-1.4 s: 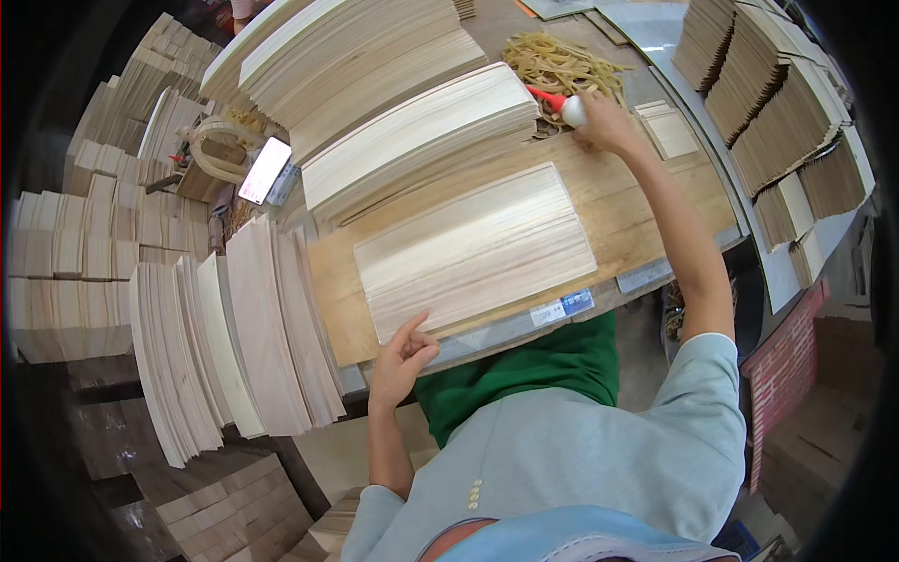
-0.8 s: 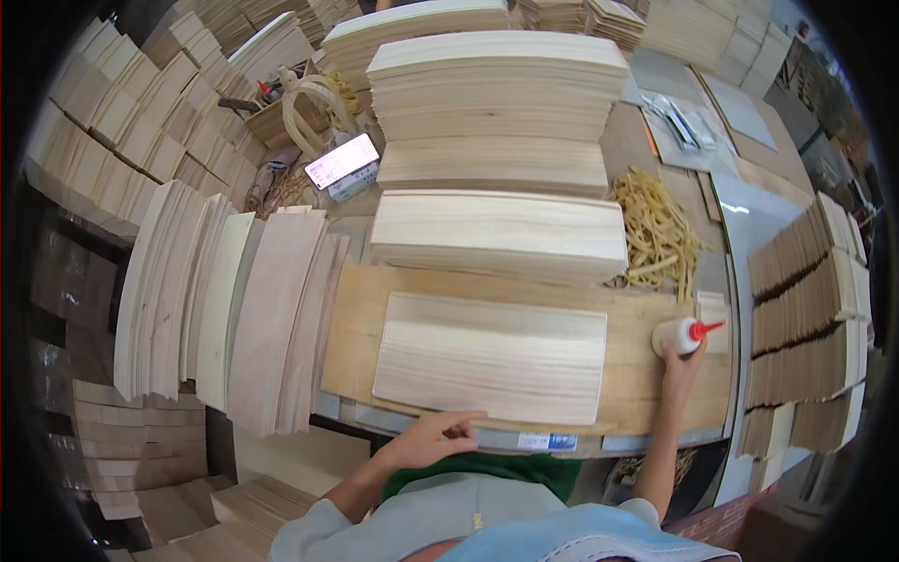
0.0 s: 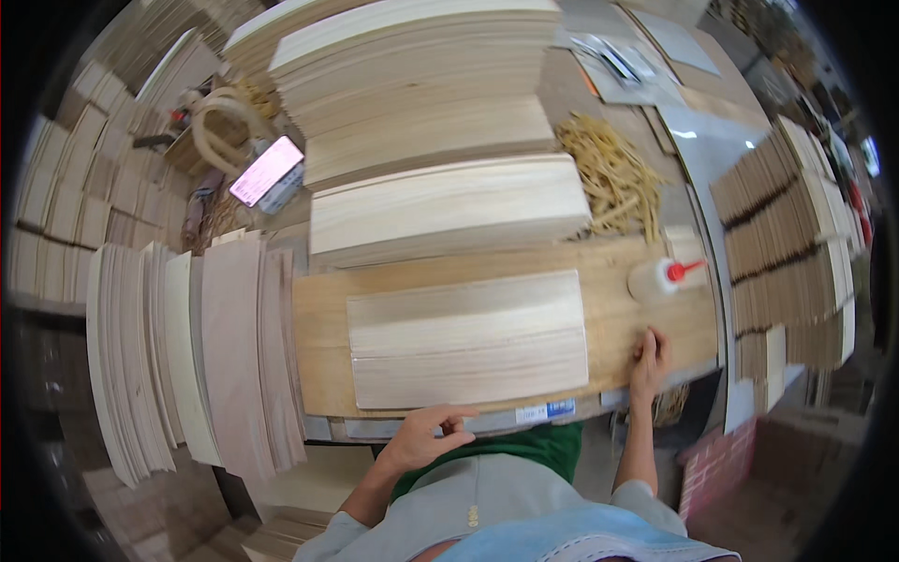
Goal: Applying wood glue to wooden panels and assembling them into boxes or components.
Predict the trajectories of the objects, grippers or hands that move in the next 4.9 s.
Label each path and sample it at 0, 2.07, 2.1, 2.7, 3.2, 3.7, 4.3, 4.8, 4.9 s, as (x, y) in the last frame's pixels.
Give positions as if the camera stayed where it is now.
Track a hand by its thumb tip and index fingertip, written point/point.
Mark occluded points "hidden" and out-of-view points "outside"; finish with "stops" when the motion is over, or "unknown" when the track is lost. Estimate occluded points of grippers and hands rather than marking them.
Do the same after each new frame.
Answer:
thin pinkish plywood panel: (235, 355) (237, 349) (237, 348) (227, 350) (224, 348) (222, 343) (391, 344) (461, 389) (459, 387)
left hand: (470, 439)/(474, 418) (251, 386)/(209, 360) (253, 386)/(211, 360) (250, 390)/(211, 362) (254, 400)/(215, 371) (247, 406)/(208, 373) (377, 460)/(338, 407) (441, 462)/(423, 408) (444, 461)/(427, 407)

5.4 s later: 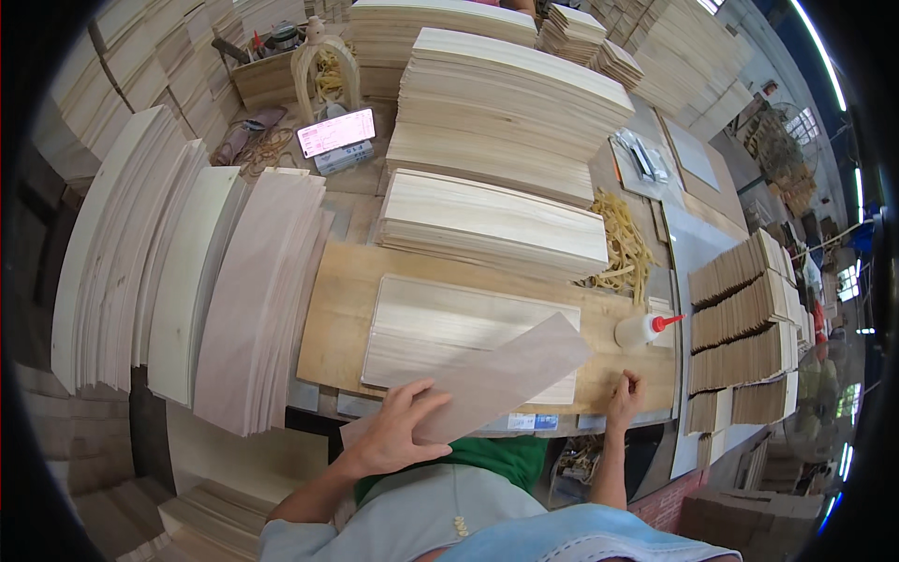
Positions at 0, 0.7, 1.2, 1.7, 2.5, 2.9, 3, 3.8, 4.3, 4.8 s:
thin pinkish plywood panel: (478, 389) (475, 447) (492, 333) (486, 329) (492, 326) stops
small square wooden end piece: (660, 318) (660, 318) (660, 318) (660, 318) (660, 318) (660, 318) (660, 318) (658, 364) (594, 372) (592, 369)
left hand: (445, 452)/(446, 397) (412, 491)/(434, 448) (356, 330)/(355, 316) (365, 314)/(365, 303) (380, 313)/(377, 301) (430, 333)/(446, 310) (440, 334)/(454, 316) (436, 331)/(446, 319) stops
right hand: (624, 377)/(623, 375) (572, 439)/(565, 418) (594, 350)/(592, 342) (580, 344)/(579, 335) (591, 346)/(587, 339) (574, 348)/(572, 341) (585, 352)/(583, 344) (660, 374)/(663, 367) (595, 385)/(610, 372) (581, 387)/(599, 370)

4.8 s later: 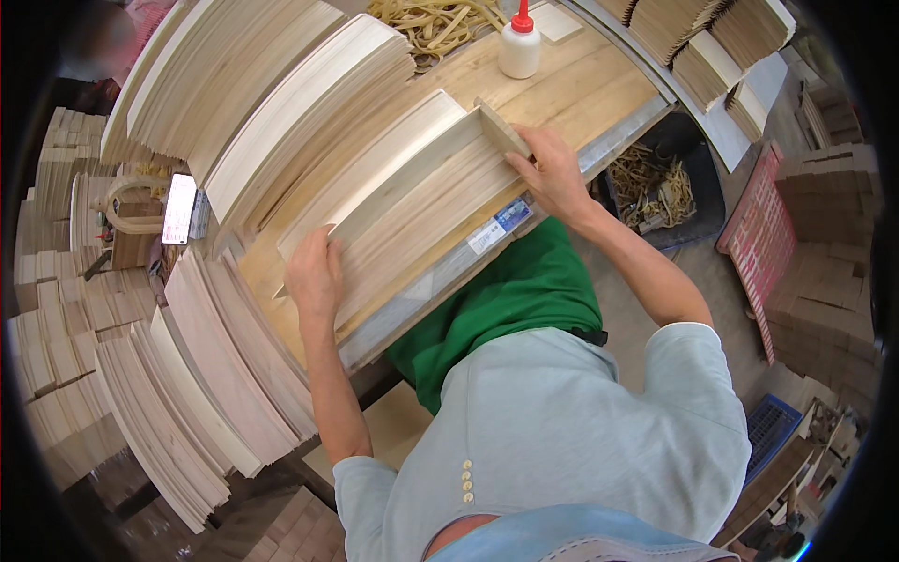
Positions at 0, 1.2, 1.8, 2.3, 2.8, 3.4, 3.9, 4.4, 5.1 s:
thin pinkish plywood panel: (382, 197) (383, 205) (383, 205) (383, 205) (383, 205) (383, 205) (383, 205) (407, 188) (401, 194)
small square wooden end piece: (501, 133) (508, 142) (508, 142) (508, 142) (514, 139) (522, 136) (502, 141) stops
small square wooden end piece: (555, 22) (602, 25) (312, 340) (299, 319) stops
left hand: (334, 244)/(329, 229) (440, 295)/(426, 275) (337, 344)/(307, 333) (314, 324)/(293, 316) (325, 323)/(296, 314) stops
right hand: (511, 159)/(511, 128) (596, 64)/(600, 2) (464, 199)/(440, 120) (545, 118)/(538, 91) (539, 121)/(533, 110) (543, 122)/(539, 113) (519, 103)/(509, 76) (325, 257)/(310, 256) (326, 257)/(312, 259)

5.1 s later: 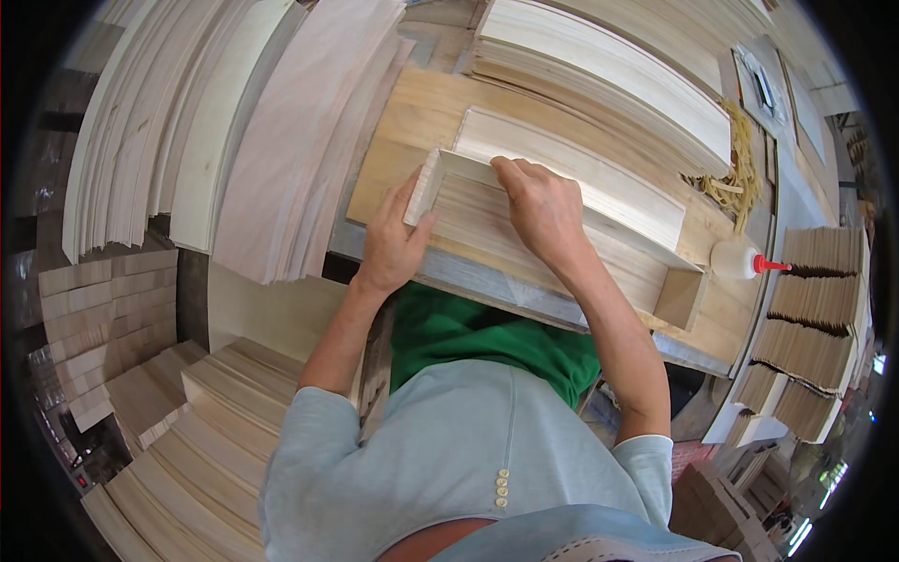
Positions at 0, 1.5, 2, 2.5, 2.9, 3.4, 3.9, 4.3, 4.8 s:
thin pinkish plywood panel: (590, 218) (607, 228) (607, 228) (607, 228) (607, 228) hidden hidden hidden hidden
long pale wooden side panel: (583, 176) (578, 185) (591, 176) (677, 24) (521, 163) (564, 158) (605, 273) (615, 255) (605, 240)
left hand: (430, 215)/(421, 170) (517, 180)/(543, 132) (547, 143)/(548, 125) (472, 22)/(488, 11) (481, 202)/(512, 163) (521, 349)/(538, 277) (486, 292)/(567, 205) (514, 274)/(579, 201) (514, 267)/(578, 196)
right hand: (514, 183)/(500, 167) (698, 355)/(703, 342) (694, 375)/(699, 360) (676, 376)/(683, 352) (545, 414)/(550, 264) (628, 378)/(680, 278) (665, 366)/(721, 282) (670, 339)/(716, 263) (665, 331)/(703, 257)

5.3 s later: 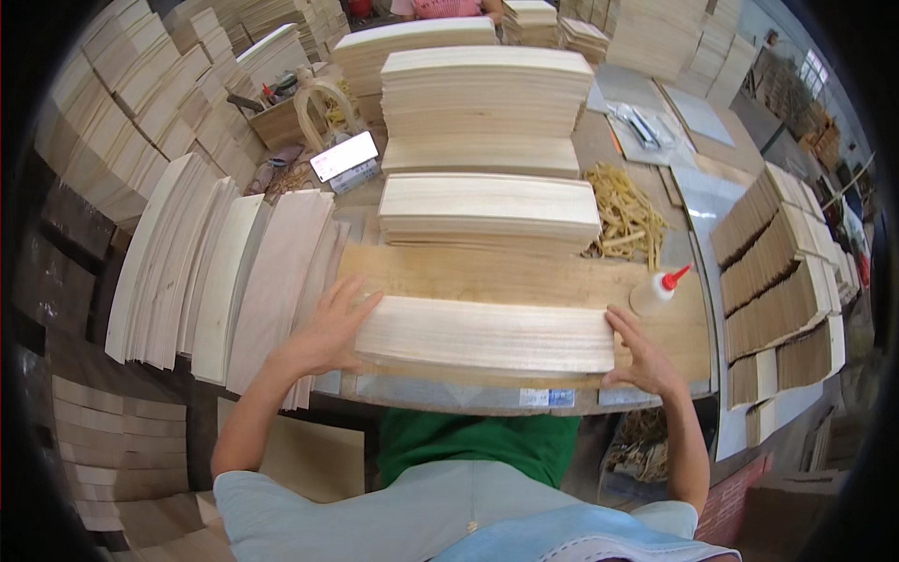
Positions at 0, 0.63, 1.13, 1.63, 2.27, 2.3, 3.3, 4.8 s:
long pale wooden side panel: (485, 336) (488, 339) (484, 337) (492, 343) (491, 356) (491, 355) (492, 357) (503, 350)
left hand: (366, 371)/(385, 295) (364, 368)/(383, 303) (362, 353)/(352, 308) (373, 331)/(381, 320) (369, 340)/(383, 333) (369, 339)/(383, 332) (356, 336)/(359, 324) (379, 347)/(369, 269)
right hand: (605, 388)/(612, 315) (612, 389)/(614, 317) (618, 379)/(630, 318) (635, 340)/(620, 341) (632, 348)/(621, 348) (633, 349)/(621, 349) (630, 346)/(616, 343) (616, 361)/(626, 288)

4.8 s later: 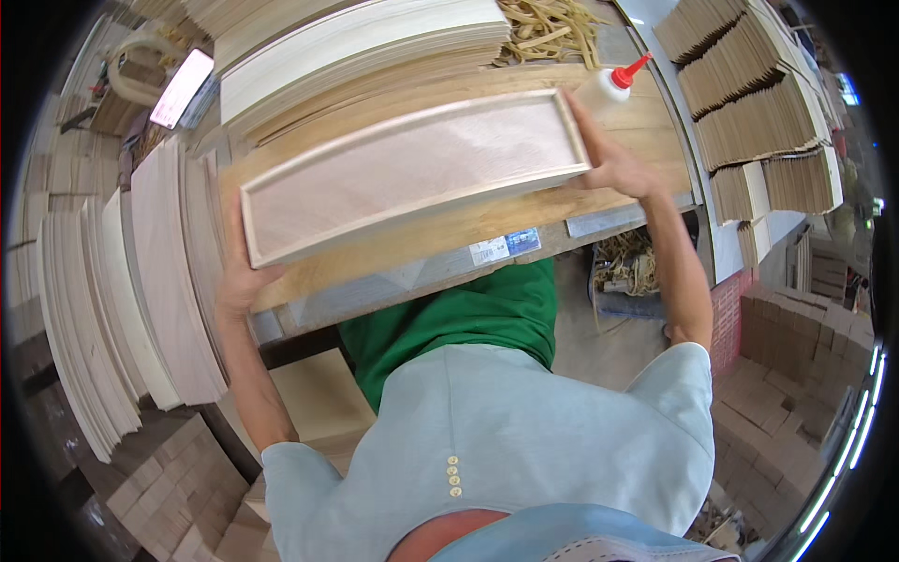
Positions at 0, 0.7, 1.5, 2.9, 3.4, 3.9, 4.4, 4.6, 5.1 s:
long pale wooden side panel: (403, 119) (408, 133) (393, 134) stops
small square wooden end piece: (249, 226) (259, 217) (259, 227) (259, 227) (259, 227) (259, 227) (260, 228) (262, 232) (268, 228)
yellow rubber band: hidden hidden outside (426, 250) (390, 157) hidden hidden hidden hidden
left hand: (288, 271)/(242, 191) (269, 237)/(244, 189) (225, 286)/(229, 250) (260, 274)/(251, 241) (261, 219)/(256, 185) (253, 180)/(265, 177) (274, 198)/(266, 176) (276, 200)/(273, 179) (268, 225)/(260, 198)
right hand: (577, 186)/(564, 92) (563, 153)/(561, 99) outside (602, 177)/(591, 150) (578, 118)/(564, 89) (572, 91)/(558, 95) (575, 106)/(557, 98) (572, 105)/(555, 96) (593, 126)/(571, 153)

